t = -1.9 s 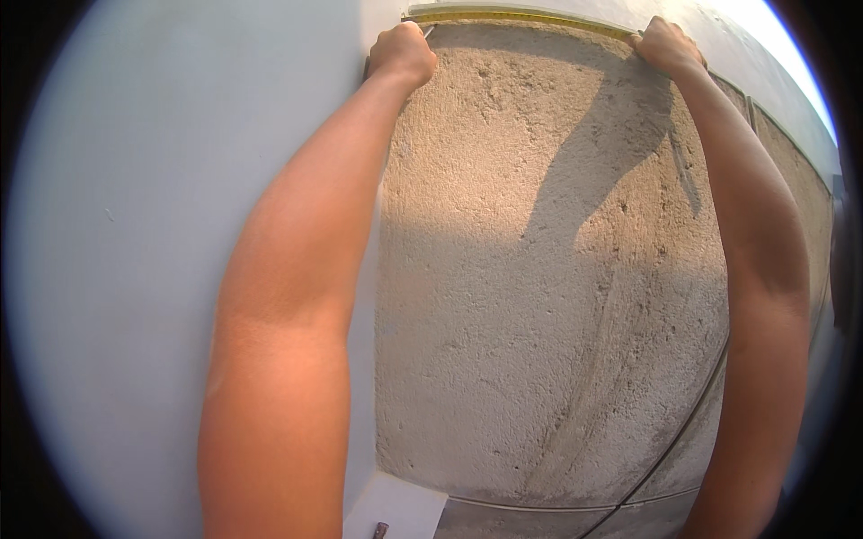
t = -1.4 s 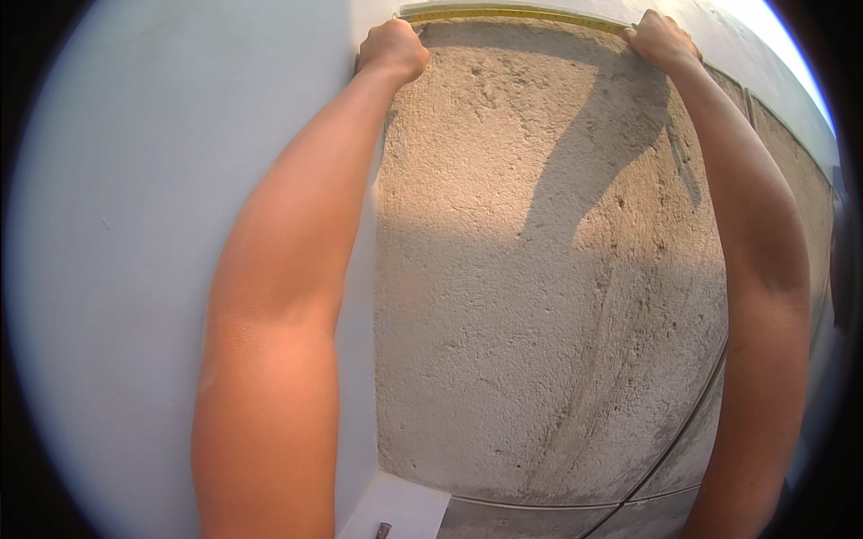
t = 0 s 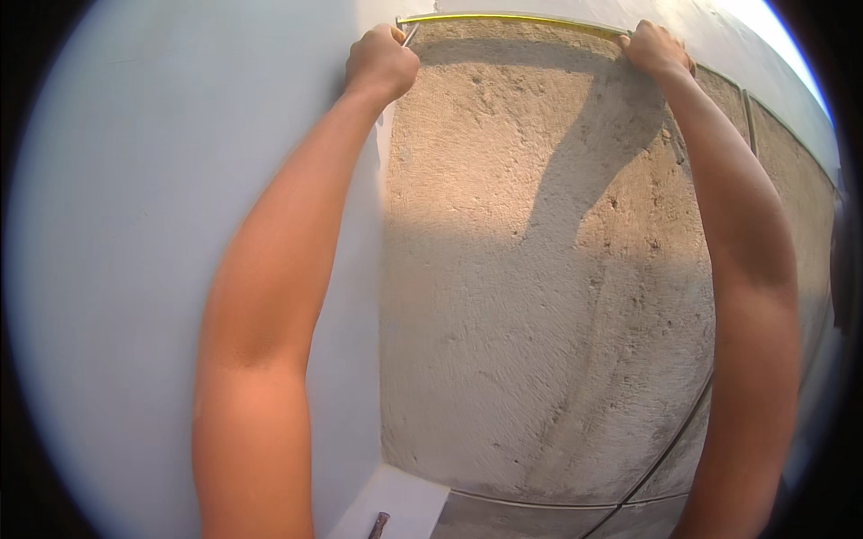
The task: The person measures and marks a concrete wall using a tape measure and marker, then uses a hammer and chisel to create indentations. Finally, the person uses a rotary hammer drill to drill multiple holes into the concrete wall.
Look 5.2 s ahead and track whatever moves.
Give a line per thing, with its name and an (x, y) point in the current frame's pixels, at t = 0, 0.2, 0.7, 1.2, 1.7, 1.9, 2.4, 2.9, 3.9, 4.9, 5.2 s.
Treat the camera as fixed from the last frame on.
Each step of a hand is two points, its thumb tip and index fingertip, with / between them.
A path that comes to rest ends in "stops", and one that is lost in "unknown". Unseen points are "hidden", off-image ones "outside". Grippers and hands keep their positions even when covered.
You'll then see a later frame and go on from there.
green and black tape measure: (655, 43) (655, 55) (598, 325) outside outside stops
black marker with white cap: (410, 36) (407, 59) (291, 519) outside outside outside outside outside hidden hidden hidden
hatchet-shaped metal hammer: (379, 527) (379, 527) (379, 527) (379, 527) (379, 527) (379, 527) (379, 527) (379, 527) outside outside outside
left hand: (404, 55)/(401, 46) (401, 100)/(389, 89) outside/(276, 531) outside outside outside outside outside outside outside outside
right hand: (620, 40)/(638, 37) (617, 48)/(635, 46) (580, 329)/(608, 279) outside outside outside outside outside outside outside outside

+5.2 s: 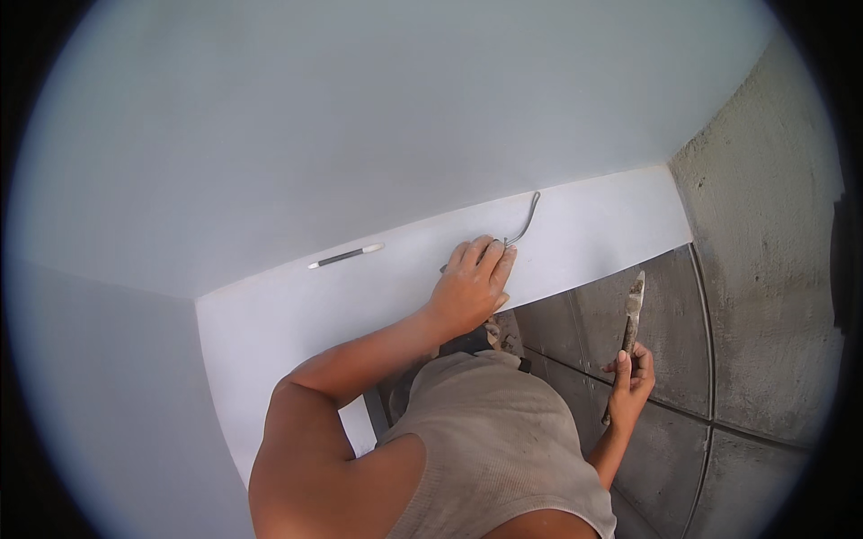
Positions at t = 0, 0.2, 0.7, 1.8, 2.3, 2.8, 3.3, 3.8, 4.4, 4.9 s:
green and black tape measure: (475, 275) (455, 279) (384, 279) hidden hidden hidden hidden hidden hidden hidden
hatchet-shaped metal hammer: (628, 337) (623, 338) (662, 346) (719, 498) hidden hidden hidden hidden hidden hidden
steel nail: (506, 243) (524, 238) (583, 221) hidden hidden hidden hidden hidden hidden hidden
left hand: (501, 292)/(512, 251) (460, 298)/(471, 258) (554, 246)/(579, 213) unknown
right hand: (624, 350)/(623, 346) (620, 354)/(620, 348) (650, 355)/(649, 351) (687, 508)/(686, 494) unknown

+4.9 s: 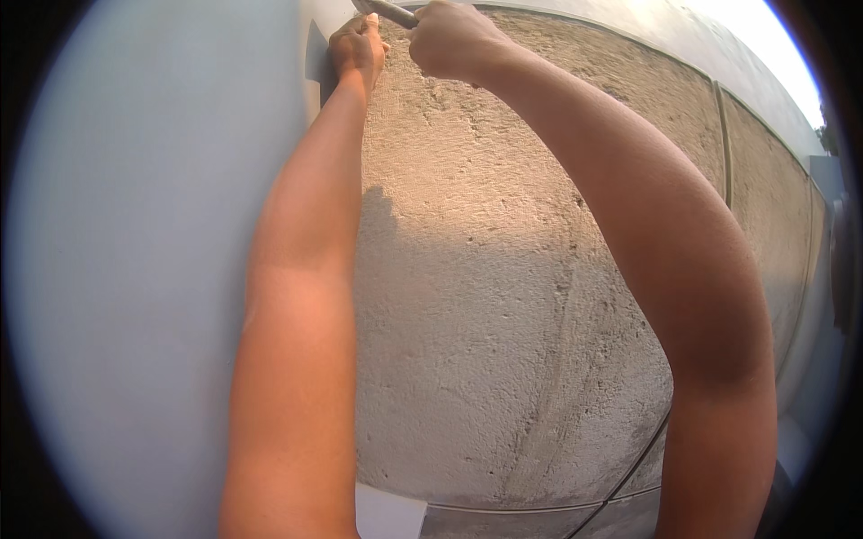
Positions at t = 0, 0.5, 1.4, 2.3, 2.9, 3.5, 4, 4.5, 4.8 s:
hatchet-shaped metal hammer: (402, 16) (419, 8) (401, 10) (415, 11) (430, 8) (408, 20) (690, 216) hidden hidden
steel nail: (367, 15) hidden hidden hidden hidden hidden (324, 22) hidden hidden
left hand: (374, 20)/(379, 23) (372, 18)/(373, 22) (373, 19)/(371, 19) (375, 19)/(376, 23) (373, 18)/(375, 18) (369, 19)/(370, 20) (329, 24)/(325, 34) (424, 183)/(426, 183) (602, 526)/(601, 523)
right hand: (425, 47)/(421, 46) (435, 30)/(434, 27) (421, 39)/(419, 32) (431, 30)/(434, 30) (440, 17)/(443, 22) (434, 43)/(440, 47) (702, 265)/(678, 258) unknown

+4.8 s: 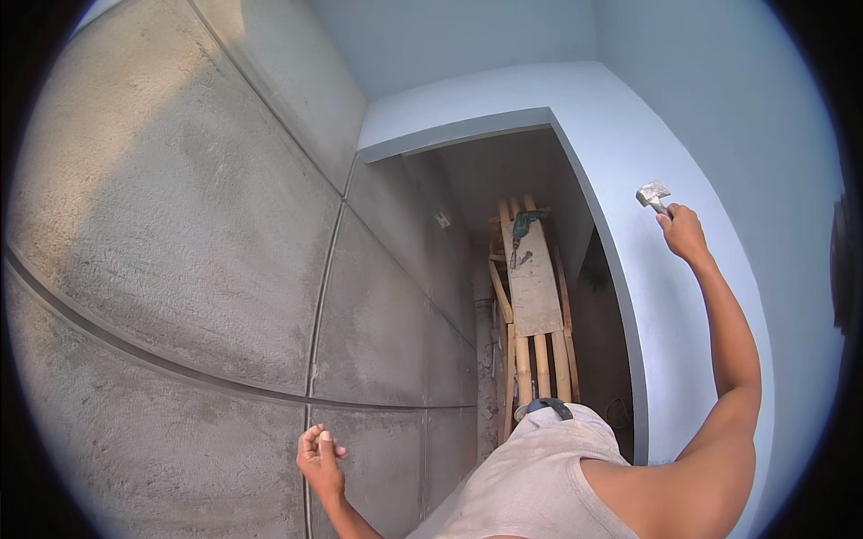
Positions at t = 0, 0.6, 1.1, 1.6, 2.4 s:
hatchet-shaped metal hammer: (661, 206) (700, 243) (695, 238) (702, 258) (702, 258)
steel nail: hidden hidden hidden (543, 378) (649, 207)
left hand: (323, 433)/(321, 429) (522, 364)/(519, 365) (531, 366)/(526, 370) (536, 389)/(533, 387) (428, 347)/(425, 343)
right hand: (660, 217)/(669, 220) (699, 249)/(704, 250) (689, 246)/(694, 231) (562, 371)/(562, 373) (505, 356)/(507, 353)

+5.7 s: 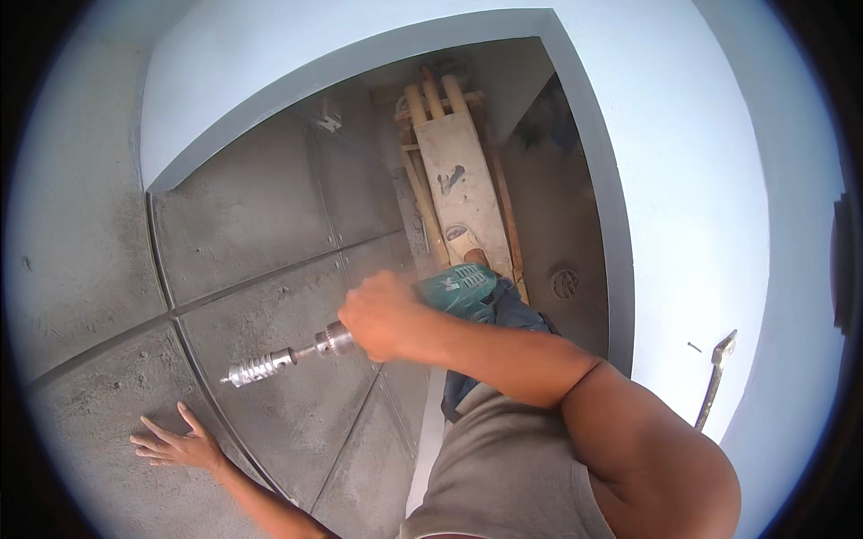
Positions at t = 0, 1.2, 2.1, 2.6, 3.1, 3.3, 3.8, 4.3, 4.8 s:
teal corded drill: (411, 307) outside outside outside outside outside outside (358, 526) outside
white extension socket: hidden hidden (469, 161) (508, 203) (392, 232) (343, 273) (387, 259) (420, 242) (390, 367)
right hand: (380, 338)/(374, 327) (464, 294)/(472, 283) (321, 207)/(311, 202) (392, 244)/(387, 240) (162, 427)/(175, 433) (171, 381)/(160, 369) (384, 233)/(381, 236) (444, 285)/(444, 270) (450, 463)/(401, 453)

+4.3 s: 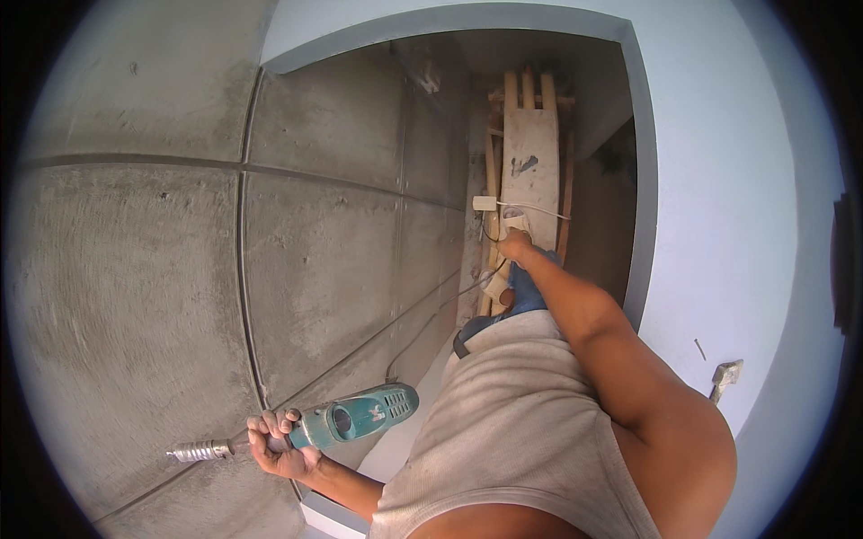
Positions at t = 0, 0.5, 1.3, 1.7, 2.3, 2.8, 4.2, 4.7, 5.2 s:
teal corded drill: (344, 419) (369, 392) (401, 318) (404, 321) (385, 313) (370, 303) (352, 304) stops
white extension socket: (485, 203) (452, 257) hidden hidden hidden hidden hidden hidden hidden
left hand: (246, 436)/(261, 434) (262, 396)/(274, 395) (336, 289)/(356, 275) (356, 310)/(354, 283) (334, 314)/(318, 278) (318, 303)/(304, 267) (423, 347)/(433, 336) (463, 408)/(464, 404) (457, 428)/(459, 418)
right hand: (494, 247)/(497, 236) (467, 376)/(416, 361) (478, 343)/(450, 303) (484, 333)/(444, 300) (473, 306)/(428, 287) (457, 292)/(402, 275) (436, 306)/(386, 283) (441, 319)/(395, 289) (434, 325)/(391, 292)

